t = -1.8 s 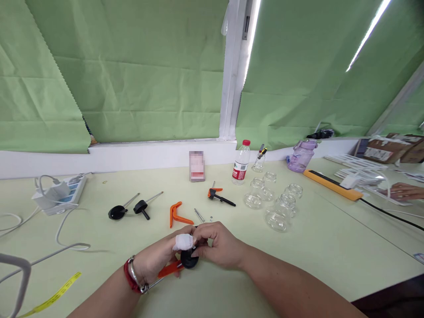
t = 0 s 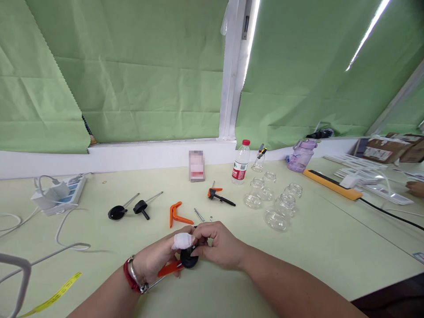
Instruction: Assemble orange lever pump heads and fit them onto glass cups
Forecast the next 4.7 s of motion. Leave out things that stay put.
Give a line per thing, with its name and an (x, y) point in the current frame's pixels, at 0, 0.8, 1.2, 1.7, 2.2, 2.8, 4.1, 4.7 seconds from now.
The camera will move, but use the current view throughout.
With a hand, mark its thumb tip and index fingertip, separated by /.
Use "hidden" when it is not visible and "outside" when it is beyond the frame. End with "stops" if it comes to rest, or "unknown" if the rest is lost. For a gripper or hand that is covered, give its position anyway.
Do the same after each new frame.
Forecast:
assembled black pump head with orange lever: (185, 260) (185, 260) (185, 259) (185, 260) (185, 259) (185, 258) (190, 225) (219, 180)
left hand: (195, 240)/(194, 245) (195, 242)/(194, 246) (195, 240)/(194, 246) (195, 242)/(195, 246) (194, 242)/(193, 247) (194, 240)/(197, 249) (205, 250)/(192, 206) (173, 212)/(162, 193)
right hand: (192, 256)/(190, 250) (192, 257)/(191, 251) (192, 256)/(192, 249) (191, 257)/(190, 253) (192, 256)/(191, 251) (193, 253)/(189, 241) (192, 236)/(193, 246) (228, 194)/(226, 196)

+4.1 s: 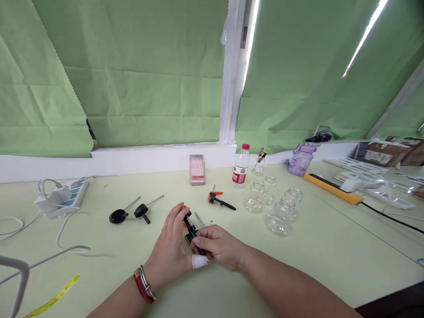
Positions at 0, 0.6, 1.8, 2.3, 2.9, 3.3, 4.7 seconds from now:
assembled black pump head with orange lever: (190, 229) (220, 184) (224, 193) stops
black pump cap with metal spout: (141, 211) (141, 211) (144, 211) (145, 214) (146, 214) (152, 211) (173, 223)
orange L-shaped lever: (181, 223) (181, 223) (181, 223) (181, 223) (183, 222) (191, 210) (199, 209)
left hand: (205, 255)/(192, 209) (174, 216)/(163, 197) (149, 214)/(145, 206) (151, 217)/(143, 205) (152, 213)/(150, 208) (159, 212)/(154, 203) (184, 223)/(183, 214)
right hand: (192, 240)/(194, 250) (228, 198)/(227, 200) (234, 203)/(232, 204) (193, 234)/(186, 230) (196, 228)/(189, 226) (205, 219)/(206, 210) (212, 211)/(213, 211)

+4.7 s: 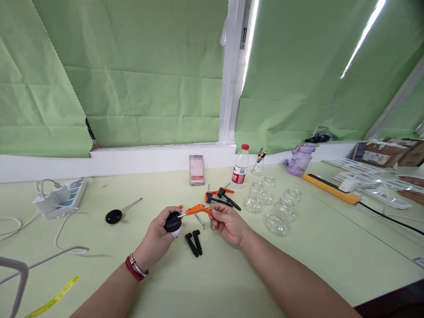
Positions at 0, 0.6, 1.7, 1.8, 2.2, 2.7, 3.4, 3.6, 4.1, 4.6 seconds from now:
black pump cap with metal spout: (173, 223) (175, 225) (177, 227) (177, 227) (177, 228) (177, 228) (178, 229) (178, 229) (182, 233) (183, 234)
orange L-shaped lever: (198, 208) (196, 218) (197, 220) (196, 220) (197, 220) (196, 222) (195, 223) (195, 224) (192, 225) (191, 226)
left hand: (183, 223)/(182, 214) (179, 227)/(185, 213) (187, 234)/(187, 213) (187, 234)/(187, 214) (187, 234)/(187, 214) (187, 234)/(186, 214) (187, 235)/(187, 214) (186, 234)/(186, 213) (191, 236)/(190, 216) (193, 241)/(191, 212)
right hand: (212, 211)/(212, 211) (205, 224)/(204, 226) (204, 226)/(204, 228) (204, 226)/(204, 228) (204, 227)/(204, 229) (204, 226)/(203, 228) (203, 228)/(203, 230) stops

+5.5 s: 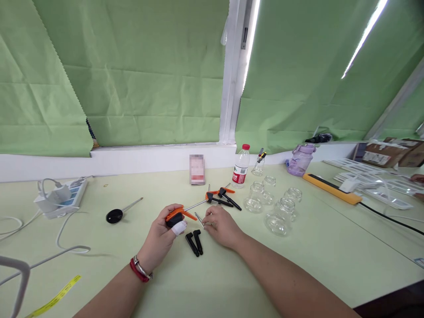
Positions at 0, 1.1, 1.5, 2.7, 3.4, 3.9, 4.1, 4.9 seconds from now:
black pump cap with metal spout: (175, 220) (175, 220) (175, 221) (175, 221) (180, 226) (192, 241) (194, 244) (196, 250)
orange L-shaped lever: (180, 211) (180, 212) (180, 212) (180, 212) (186, 216) (199, 232) (202, 235) (204, 241)
thin metal pin: (199, 220) (201, 227) (206, 235) (207, 251) (202, 239) (207, 228) (200, 230) (199, 233)
left hand: (185, 219)/(182, 208) (186, 220)/(183, 208) (186, 221)/(183, 208) (185, 221)/(183, 208) (192, 227)/(189, 213) (204, 249)/(205, 227) (206, 252)/(209, 228) (208, 262)/(213, 242)
right hand: (206, 226)/(202, 225) (213, 238)/(205, 245) (215, 245)/(211, 256) (216, 249)/(211, 257) (210, 244)/(201, 245) (210, 222)/(212, 219) (209, 223)/(211, 222) (205, 228)/(206, 227)

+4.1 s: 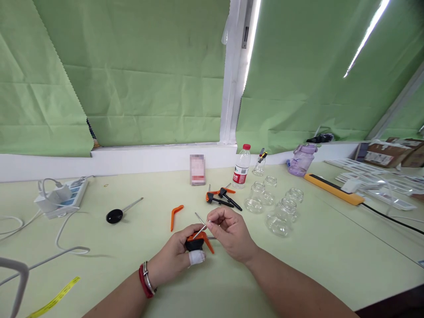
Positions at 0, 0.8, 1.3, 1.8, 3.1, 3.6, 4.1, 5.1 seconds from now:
black pump cap with metal spout: (194, 245) (196, 251) stops
orange L-shaped lever: (202, 236) (204, 242) (205, 243) (205, 242) (205, 246) (205, 246) (204, 244) (202, 244)
thin metal pin: (200, 231) (199, 234) (199, 233) (199, 233) (200, 234) (201, 234) (199, 236) (196, 239)
left hand: (206, 253)/(209, 229) (208, 263)/(214, 243) (208, 264)/(210, 249) (208, 264)/(212, 247) (208, 269)/(213, 249) (206, 271)/(210, 247) (206, 268)/(211, 244) (206, 267)/(210, 246)
right hand: (210, 224)/(211, 222) (206, 229)/(207, 228) (206, 229)/(206, 228) (206, 228)/(206, 230) (205, 231)/(208, 232) (205, 229)/(210, 228) (201, 235)/(204, 235) (200, 240)/(195, 241)

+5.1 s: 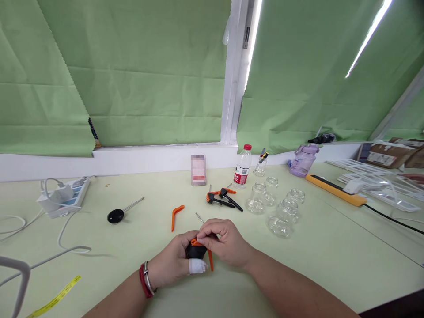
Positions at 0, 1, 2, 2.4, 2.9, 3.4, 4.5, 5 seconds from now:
black pump cap with metal spout: (195, 252) (192, 252) (175, 221) (175, 222) (175, 221) (175, 220) (178, 218) (181, 218)
orange L-shaped lever: (203, 245) (194, 244) (178, 212) (179, 213) (178, 212) (178, 211) (183, 208) (187, 209)
left hand: (207, 267)/(211, 247) (206, 264)/(206, 247) (188, 218)/(184, 213) (187, 217)/(184, 214) (186, 218)/(184, 212) (183, 217)/(184, 212) (185, 218)/(187, 210) (185, 215)/(190, 213)
right hand: (200, 240)/(196, 241) (198, 255)/(187, 247) (200, 243)/(203, 245) (204, 242)/(206, 240) (204, 237)/(205, 241) (202, 238)/(200, 241) (198, 227)/(198, 233) (199, 227)/(200, 233)

